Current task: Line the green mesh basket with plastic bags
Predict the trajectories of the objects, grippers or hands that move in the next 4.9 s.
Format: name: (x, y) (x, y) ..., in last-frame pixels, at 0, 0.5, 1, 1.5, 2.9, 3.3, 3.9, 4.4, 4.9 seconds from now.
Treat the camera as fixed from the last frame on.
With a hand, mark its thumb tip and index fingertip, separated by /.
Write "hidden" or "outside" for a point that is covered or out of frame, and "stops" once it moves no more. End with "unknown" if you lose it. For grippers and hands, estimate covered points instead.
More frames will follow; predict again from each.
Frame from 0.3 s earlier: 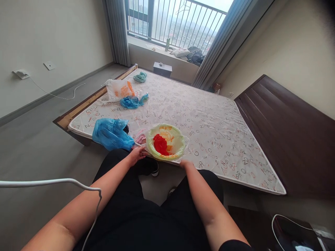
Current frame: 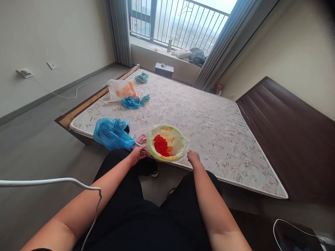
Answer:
white plastic bag with red contents: (166, 143) (165, 143) (164, 143) (164, 143) (165, 144) (165, 144) (163, 150) (165, 152) (170, 152)
green mesh basket: (167, 143) (165, 143) (166, 143) (165, 142) (165, 143) (165, 143) (165, 143) (167, 150) (172, 150)
left hand: (147, 145)/(147, 146) (149, 144)/(147, 144) (150, 146)/(150, 147) (155, 150)/(155, 150) (146, 144)/(146, 147) (149, 145)/(147, 149) (149, 147)/(148, 147) (152, 151)/(151, 152) (154, 154)/(153, 150)
right hand: (188, 148)/(186, 151) (184, 145)/(185, 146) (184, 143)/(184, 146) (177, 155)/(178, 155) (188, 156)/(191, 153) (186, 146)/(191, 140) (172, 148)/(168, 149) (173, 151)/(169, 150) (175, 157)/(172, 154)

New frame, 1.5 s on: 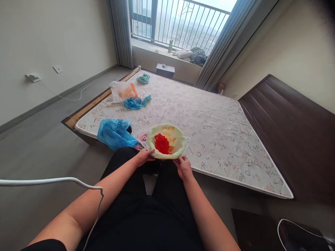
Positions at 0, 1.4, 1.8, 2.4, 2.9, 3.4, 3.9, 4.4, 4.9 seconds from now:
white plastic bag with red contents: (165, 142) (166, 144) (166, 144) (164, 149) (166, 151) (171, 151) stops
green mesh basket: (166, 142) (166, 142) (166, 142) (166, 142) (168, 149) (173, 150) stops
left hand: (156, 149)/(156, 150) (148, 144)/(148, 146) (151, 145)/(149, 148) (151, 146)/(150, 147) (153, 150)/(153, 151) (156, 153)/(155, 149) (157, 155)/(157, 152) stops
right hand: (178, 154)/(179, 154) (189, 155)/(192, 152) (187, 145)/(192, 140) (173, 147)/(170, 148) (174, 150)/(170, 149) (176, 156)/(173, 153) (171, 153)/(172, 145) (170, 151)/(170, 151) (172, 147)/(171, 152)

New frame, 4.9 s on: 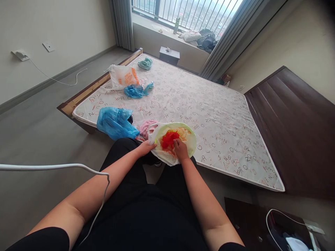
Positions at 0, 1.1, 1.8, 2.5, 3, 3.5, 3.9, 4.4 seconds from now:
white plastic bag with red contents: (172, 143) (171, 142) (171, 145) (173, 137) (178, 131) (188, 135) (184, 138) (187, 147)
green mesh basket: (174, 142) (174, 141) (177, 132) stops
right hand: (174, 140)/(173, 144) (178, 139)/(177, 138) (161, 192)/(152, 191) (206, 151)/(202, 153) (218, 146)/(224, 131) (195, 135)/(193, 125) (209, 139)/(208, 139) (202, 149)/(195, 148)

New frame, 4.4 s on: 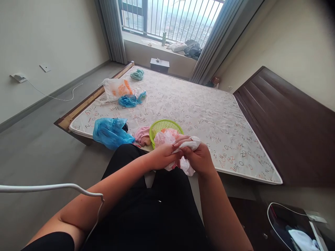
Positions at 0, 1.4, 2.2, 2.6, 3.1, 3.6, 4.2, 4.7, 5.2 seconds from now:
white plastic bag with red contents: (172, 148) (171, 182) (168, 172) (163, 174) (159, 172) (166, 180) (171, 173) (178, 171) (178, 165)
left hand: (187, 153)/(182, 163) (177, 163)/(179, 163) (170, 158)/(169, 156) (168, 153)/(165, 154) (170, 158)/(166, 157) (171, 171)/(171, 171) (173, 169)/(176, 168) (164, 175)/(169, 173) (151, 161)/(155, 166)
right hand: (182, 148)/(178, 147) (163, 165)/(153, 158) (176, 150)/(178, 147) (167, 160)/(165, 160) (170, 163)/(166, 162) (170, 160)/(166, 160) (179, 157)/(178, 158) (203, 147)/(207, 152) (208, 149)/(208, 151)

